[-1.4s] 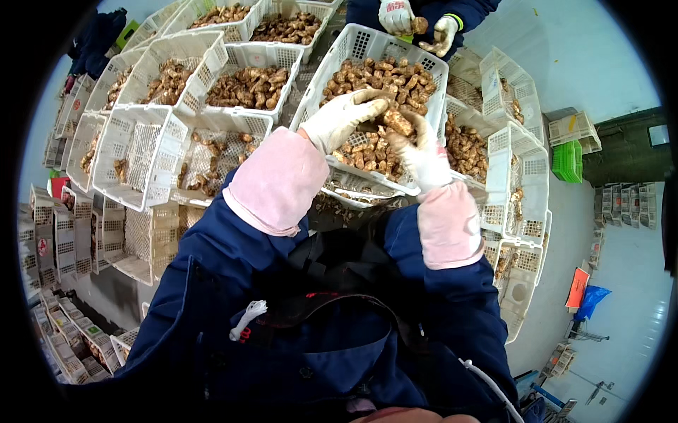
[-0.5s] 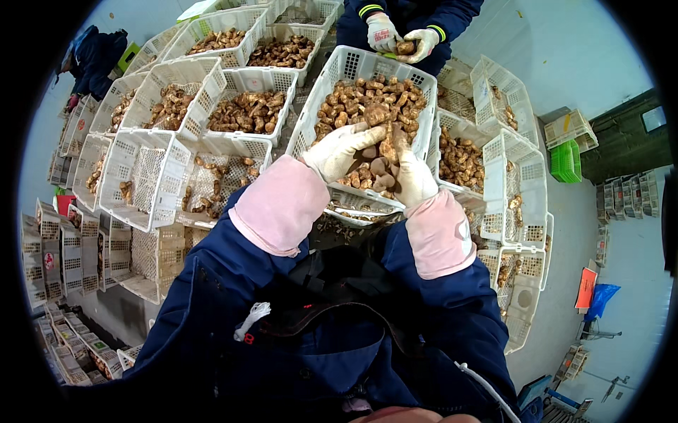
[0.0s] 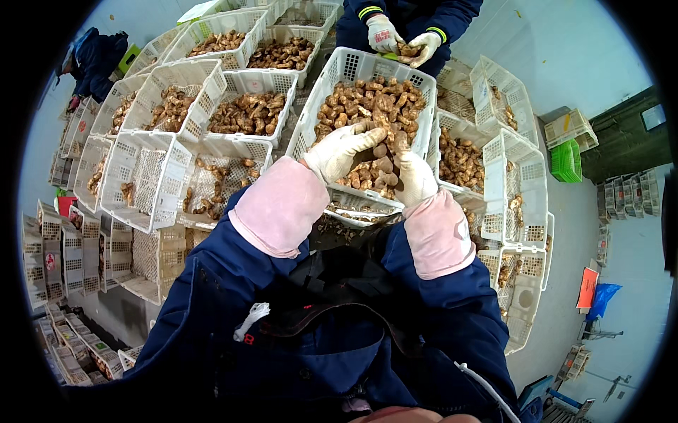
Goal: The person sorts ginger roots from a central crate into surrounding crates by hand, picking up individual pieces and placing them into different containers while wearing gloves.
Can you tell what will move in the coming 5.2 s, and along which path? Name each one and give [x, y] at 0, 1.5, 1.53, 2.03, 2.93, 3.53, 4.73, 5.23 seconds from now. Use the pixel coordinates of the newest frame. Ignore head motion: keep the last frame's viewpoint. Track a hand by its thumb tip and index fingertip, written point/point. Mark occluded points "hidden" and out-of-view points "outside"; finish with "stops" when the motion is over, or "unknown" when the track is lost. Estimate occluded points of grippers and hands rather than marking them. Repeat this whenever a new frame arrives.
brown ginger piece with a rounded head: [386, 128] [385, 122] [383, 119] [375, 119] [388, 117] [384, 121] [300, 81] hidden
left hand: [382, 129]/[389, 130] [373, 123]/[378, 105] [371, 122]/[375, 102] [365, 119]/[371, 101] [383, 136]/[389, 135] [388, 140]/[392, 136] [306, 91]/[311, 98] [298, 85]/[310, 85]
right hand: [405, 138]/[383, 149] [404, 133]/[384, 137] [401, 133]/[382, 137] [392, 136]/[380, 147] [397, 140]/[376, 153] [400, 141]/[380, 155] [380, 148]/[377, 140] [382, 159]/[385, 151]

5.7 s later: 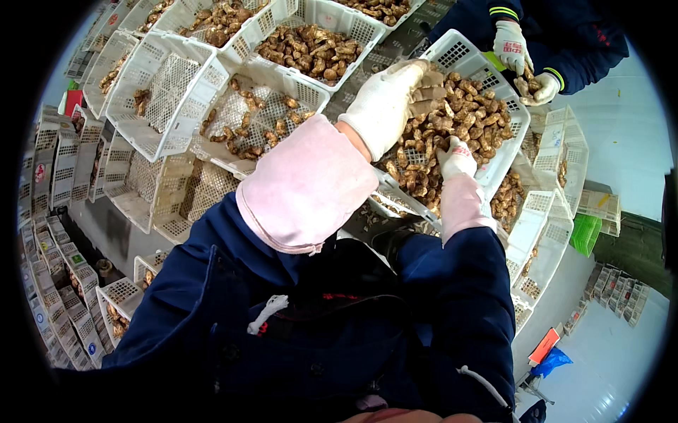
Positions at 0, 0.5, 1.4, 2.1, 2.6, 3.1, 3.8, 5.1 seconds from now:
brown ginger piece with a wide head: hidden [451, 114] [426, 65] [426, 86] [439, 76] [433, 81] [478, 148] [532, 260]
knobbly brown ginger piece: hidden hidden hidden hidden hidden [464, 130] [513, 158] [534, 283]
left hand: [421, 65]/[432, 66] [448, 119]/[437, 106] [448, 85]/[448, 78] [437, 107]/[436, 102] [457, 89]/[456, 91] [446, 93]/[449, 94] [484, 161]/[484, 144] [498, 148]/[499, 139]
right hand: [438, 150]/[453, 140] [462, 115]/[465, 102] [426, 144]/[437, 140] [453, 114]/[447, 108] [431, 155]/[443, 157] [474, 137]/[462, 136] [502, 163]/[500, 156] [526, 281]/[521, 268]

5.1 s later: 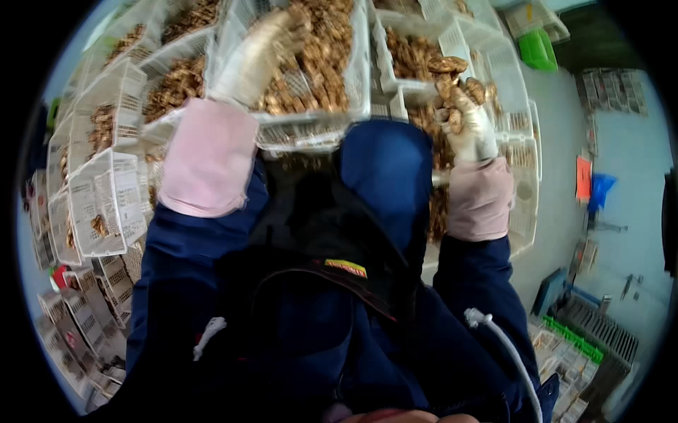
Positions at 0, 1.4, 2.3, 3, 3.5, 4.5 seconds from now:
large brown ginger piece with a rounded head: hidden hidden hidden [275, 23] [322, 33] [286, 21]
left hand: [281, 19]/[298, 14] [206, 34]/[219, 24] [211, 27]/[223, 19] [274, 31]/[274, 31] [266, 18]/[270, 13] [284, 37]/[288, 19]
right hand: [459, 95]/[447, 90] [345, 81]/[343, 64] [326, 56]/[322, 48] [308, 33]/[319, 18] [335, 18]/[313, 28] [298, 43]/[293, 42]

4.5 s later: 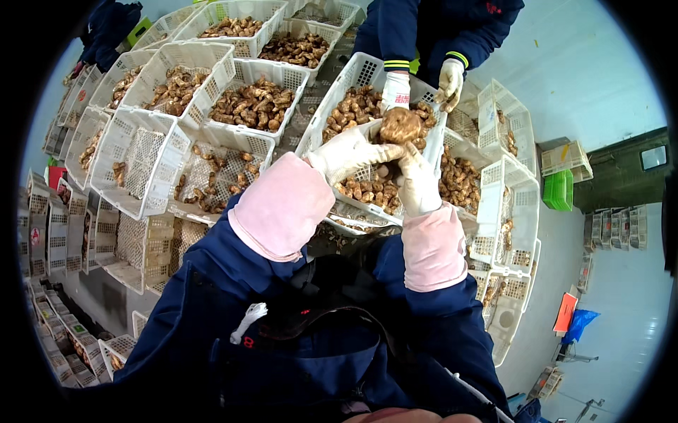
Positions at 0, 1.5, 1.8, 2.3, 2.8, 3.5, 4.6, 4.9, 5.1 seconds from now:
large brown ginger piece with a rounded head: [399, 128] [237, 162] [243, 161] hidden hidden hidden hidden hidden hidden
long brown ginger piece: hidden hidden hidden hidden hidden [393, 111] [398, 118] [333, 96] [269, 87]
left hand: [403, 150]/[403, 128] [231, 165]/[248, 160] [237, 159]/[251, 161] [247, 69]/[259, 62] [333, 91]/[338, 86] [353, 96]/[354, 92] [385, 123]/[395, 112] [348, 104]/[352, 108] [278, 83]/[280, 89]
right hand: [398, 150]/[389, 142] [373, 151]/[371, 143] [373, 161]/[372, 152] [420, 139]/[428, 125] [382, 145]/[379, 130] [388, 117]/[395, 111] [390, 139]/[394, 129] [388, 143]/[384, 148] [405, 146]/[409, 144]

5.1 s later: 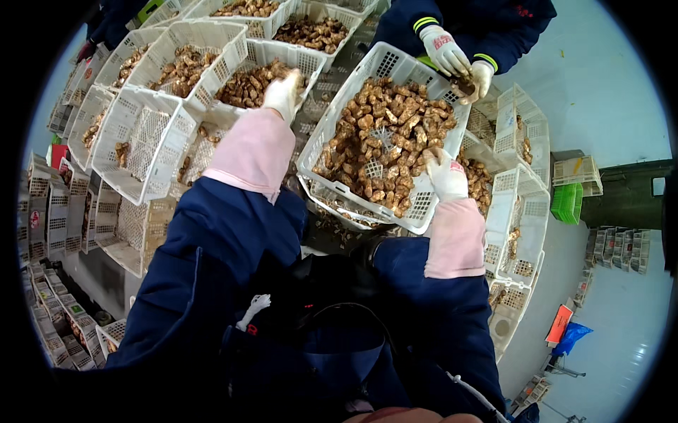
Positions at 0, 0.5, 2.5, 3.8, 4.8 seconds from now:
left hand: [294, 70]/[296, 76] [336, 77]/[329, 67] [404, 146]/[403, 134] [377, 117]/[382, 108] [380, 109]/[386, 107]
right hand: [423, 150]/[428, 148] [386, 155]/[388, 143] [389, 158]/[384, 147] [414, 198]/[417, 177] [407, 144]/[404, 134]

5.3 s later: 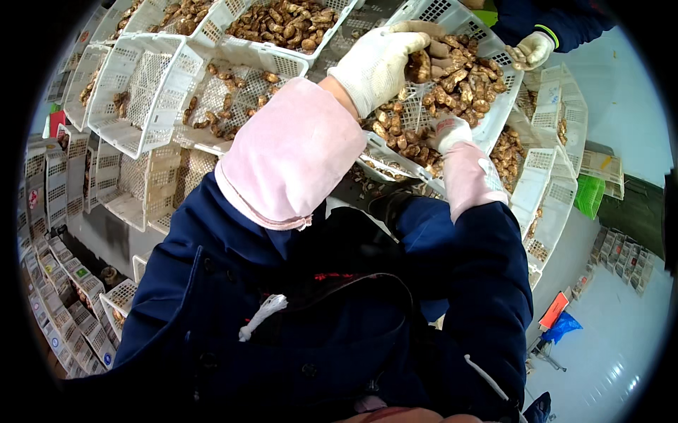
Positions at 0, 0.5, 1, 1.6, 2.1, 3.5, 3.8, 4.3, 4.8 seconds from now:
thick pale brown ginger piece: hidden [463, 118] [473, 98] [468, 99] [497, 237] hidden hidden hidden hidden
thick tan ginger piece: hidden hidden hidden hidden hidden [466, 116] [482, 113] [469, 96] [475, 101]
left hand: [427, 39]/[443, 36] [462, 93]/[458, 86] [451, 48]/[454, 52] [464, 72]/[468, 73] [444, 43]/[447, 48] [443, 40]/[448, 39] [471, 97]/[481, 96] [473, 98]/[477, 93] [471, 82]/[482, 79]
right hand: [432, 137]/[438, 125] [479, 106]/[458, 96] [471, 108]/[462, 94] [460, 113]/[469, 96] [499, 246]/[508, 231] [458, 118]/[468, 107] [481, 129]/[481, 114] [479, 127]/[498, 105] [468, 120]/[478, 104]

